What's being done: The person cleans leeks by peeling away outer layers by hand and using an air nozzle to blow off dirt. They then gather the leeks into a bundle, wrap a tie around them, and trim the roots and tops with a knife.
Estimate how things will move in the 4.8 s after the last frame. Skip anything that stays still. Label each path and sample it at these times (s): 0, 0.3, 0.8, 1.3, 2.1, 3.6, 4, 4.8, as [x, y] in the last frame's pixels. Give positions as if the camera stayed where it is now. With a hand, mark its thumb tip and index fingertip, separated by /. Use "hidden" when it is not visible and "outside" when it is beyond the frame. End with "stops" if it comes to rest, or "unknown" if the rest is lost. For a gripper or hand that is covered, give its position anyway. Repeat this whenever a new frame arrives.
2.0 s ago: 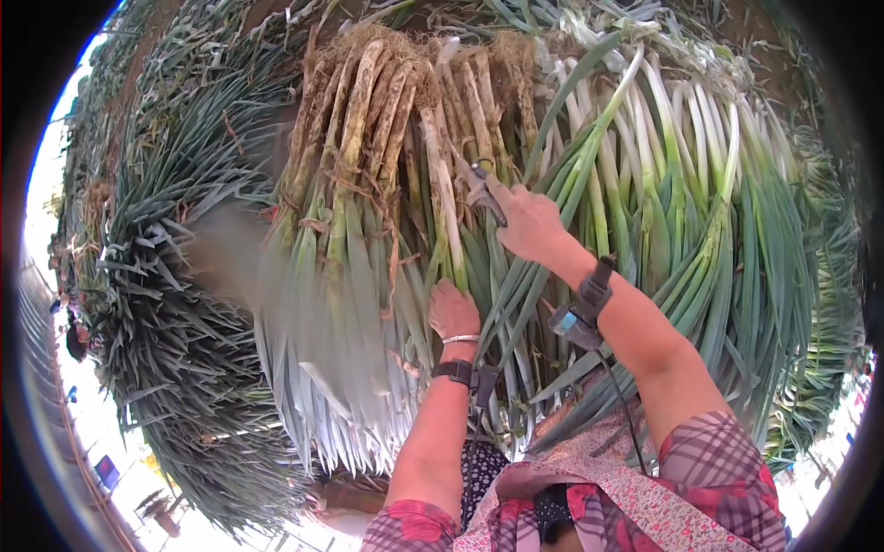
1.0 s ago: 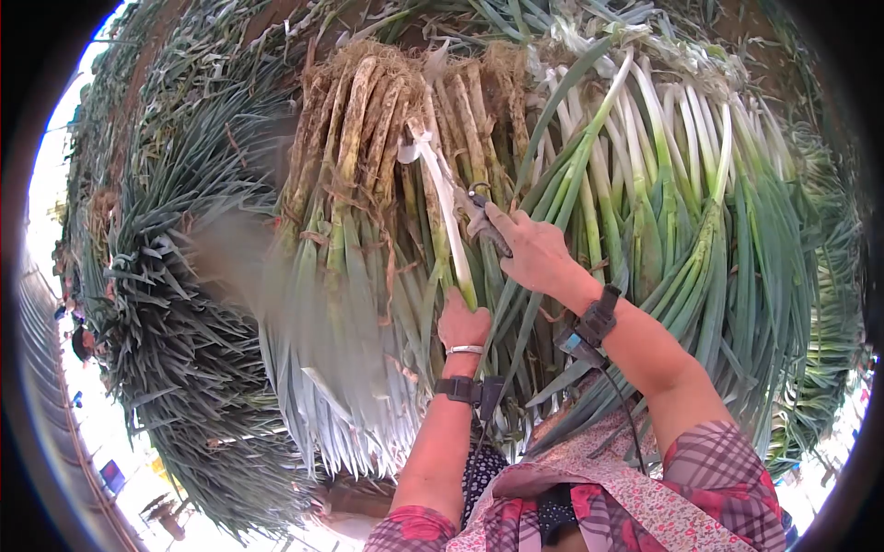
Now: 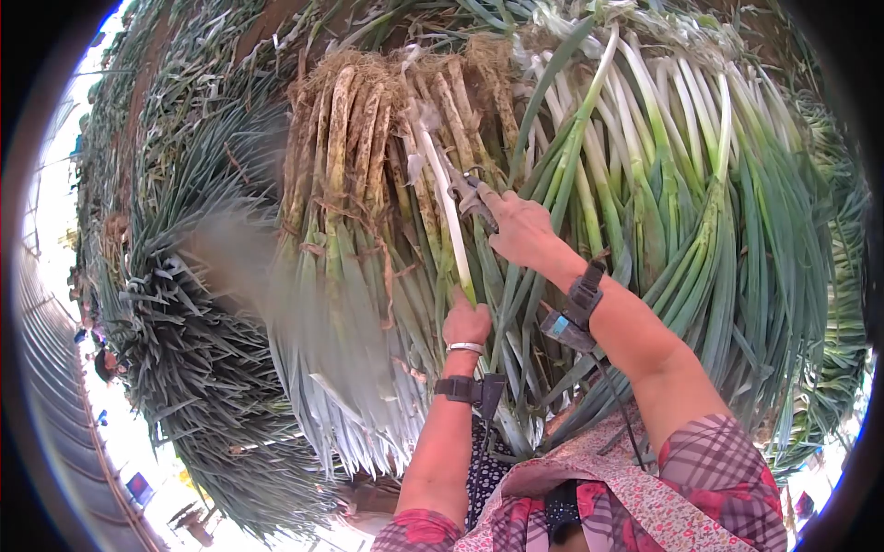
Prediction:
air nozzle gun: [471, 197] [528, 206] [673, 248] [809, 187] [512, 282] [508, 308] [488, 242] [519, 257]
slender leek: [461, 258] [440, 235] [574, 102] [718, 110] hidden hidden hidden hidden
peeled leek with long leaves: [576, 131] [576, 131] [593, 103] [735, 114] hidden hidden hidden hidden
thick leek: hidden hidden hidden hidden [441, 239] [455, 254] [470, 288] [408, 290]
left hand: [480, 306]/[454, 285] [475, 276]/[442, 253] [576, 137]/[558, 117] [740, 155]/[726, 153] [456, 271]/[426, 264] [473, 300]/[455, 285] [490, 330]/[469, 315] [455, 329]/[449, 300]
right hand: [500, 237]/[486, 188] [553, 254]/[544, 197] [678, 300]/[686, 242] [813, 224]/[810, 172] [547, 323]/[530, 269] [542, 348]/[522, 293] [516, 276]/[499, 227] [549, 303]/[533, 248]

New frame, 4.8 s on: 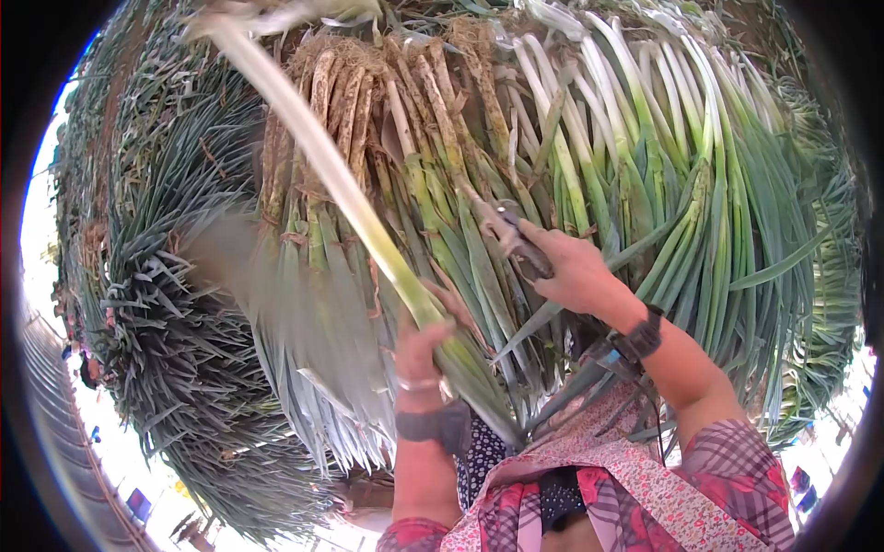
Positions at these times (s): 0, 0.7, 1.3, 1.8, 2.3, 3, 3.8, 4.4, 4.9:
air nozzle gun: [510, 236] [517, 228] [525, 273] [493, 226] [453, 144] [530, 267] [814, 225] [664, 122] [483, 287]
thick leek: [398, 273] [426, 199] [433, 232] [434, 229] [438, 228] [409, 240] [637, 129] [647, 134] [647, 134]
leek with muddy skin: [423, 200] [423, 200] [459, 199] [448, 203] [450, 191] [446, 198] [743, 122] hidden hidden
left hand: [449, 312]/[441, 282] [461, 232]/[444, 228] [464, 262]/[451, 253] [460, 260]/[450, 252] [467, 258]/[450, 253] [456, 275]/[447, 248] [700, 153]/[666, 123] [663, 244]/[637, 214] [444, 242]/[422, 234]
right hand: [542, 281]/[524, 226] [547, 261]/[529, 213] [555, 322]/[540, 266] [526, 259]/[504, 208] [488, 170]/[467, 130] [572, 311]/[545, 246] [812, 262]/[823, 207] [674, 166]/[671, 116] [523, 318]/[497, 267]

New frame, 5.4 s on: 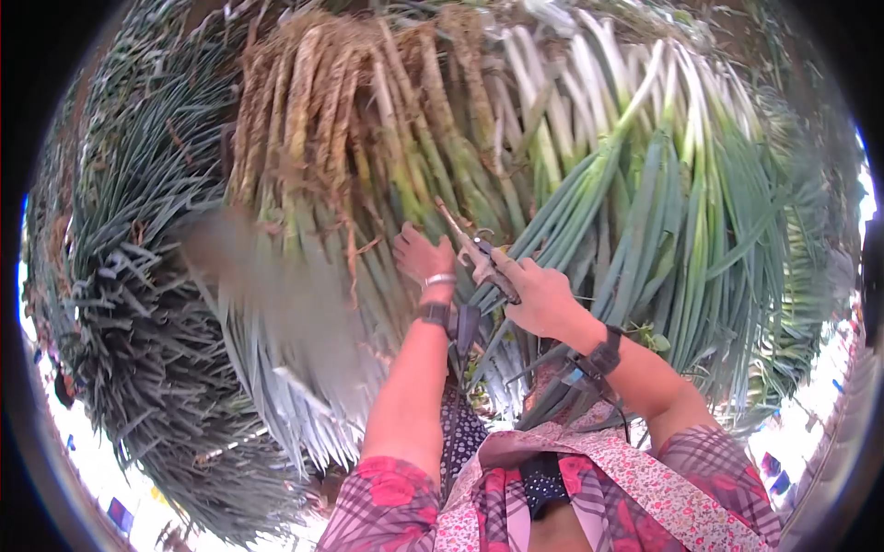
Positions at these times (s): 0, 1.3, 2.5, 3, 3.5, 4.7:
air nozzle gun: [483, 264] [666, 253] [633, 255] [616, 216] [618, 237] [518, 240]
thin muddy leek: hidden hidden [471, 159] [471, 159] [518, 144] [447, 189]
weed and leaf scraps: hidden [499, 240] [499, 240] [464, 226] [335, 5] hidden
left hand: [444, 236]/[412, 222] [685, 407]/[677, 361] unknown
right hand: [517, 303]/[503, 252] [685, 286]/[670, 240] [649, 297]/[648, 243] [631, 255]/[616, 219] [634, 279]/[610, 231] [548, 282]/[533, 230]

